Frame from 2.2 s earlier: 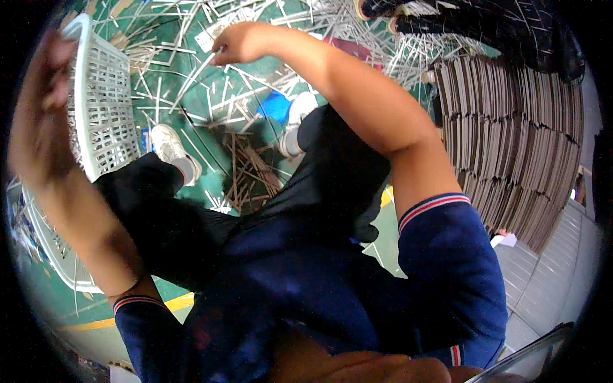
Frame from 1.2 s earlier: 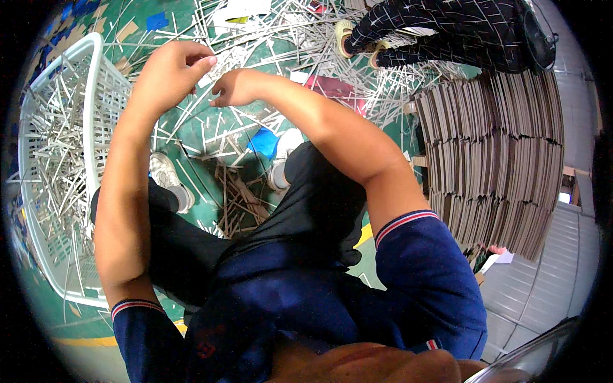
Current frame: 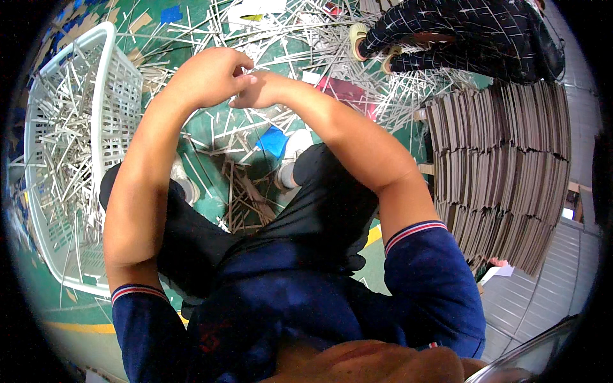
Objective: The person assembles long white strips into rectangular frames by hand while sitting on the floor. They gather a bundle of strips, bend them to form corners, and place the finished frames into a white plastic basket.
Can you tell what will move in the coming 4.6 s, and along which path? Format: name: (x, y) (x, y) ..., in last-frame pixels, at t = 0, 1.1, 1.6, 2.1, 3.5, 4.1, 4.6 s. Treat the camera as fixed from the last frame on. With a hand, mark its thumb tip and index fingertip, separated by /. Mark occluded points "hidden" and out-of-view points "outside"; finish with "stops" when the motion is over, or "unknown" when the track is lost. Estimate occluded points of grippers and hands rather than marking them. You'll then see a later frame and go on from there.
left hand: (248, 79)/(247, 66) (244, 98)/(246, 81) (246, 100)/(247, 82) (246, 100)/(245, 82) (244, 100)/(244, 91) stops

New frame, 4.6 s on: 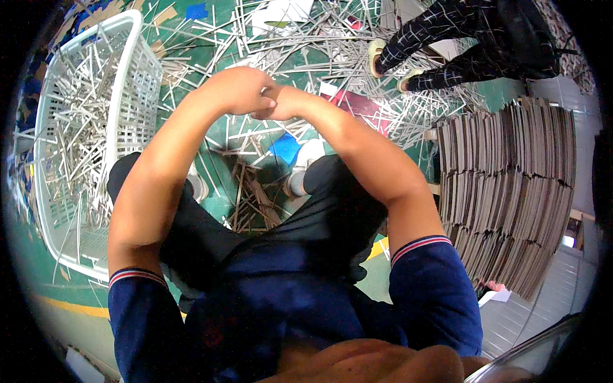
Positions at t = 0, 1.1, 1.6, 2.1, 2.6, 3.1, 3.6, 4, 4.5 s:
red and white printed card sheet: (360, 107) (360, 107) (360, 107) (345, 99) (349, 107) (347, 103) (350, 106) (356, 108) (367, 114)
left hand: (268, 106)/(268, 93) (187, 45)/(184, 40) (183, 30)/(183, 32) (214, 29)/(213, 34) (231, 42)/(231, 49) (213, 47)/(215, 53) (214, 46)/(217, 52) (227, 45)/(231, 51) (250, 44)/(251, 49)
right hand: (251, 118)/(254, 109) (330, 39)/(336, 38) (353, 123)/(353, 126) (350, 124)/(348, 123) (343, 135)/(340, 138) (344, 129)/(337, 127) (339, 120)/(334, 119) (332, 134)/(334, 131) (356, 130)/(349, 132)

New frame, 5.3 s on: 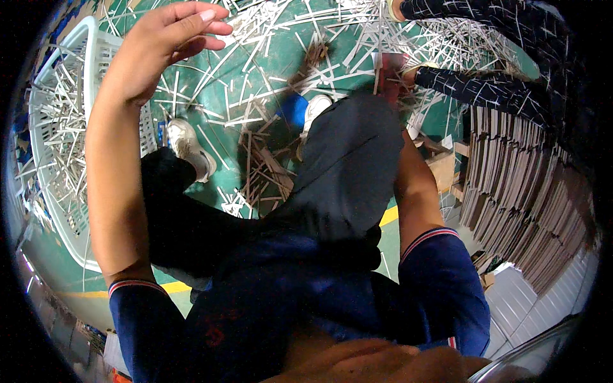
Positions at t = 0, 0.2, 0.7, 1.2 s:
red and white printed card sheet: (390, 77) (390, 77) (380, 75) (336, 45)
left hand: (205, 12)/(219, 15) (199, 15)/(213, 17) (191, 50)/(184, 38) (180, 48)/(174, 28)
right hand: (383, 81)/(376, 82) (379, 80)/(372, 81) (367, 77)/(362, 78) (355, 23)/(346, 18)

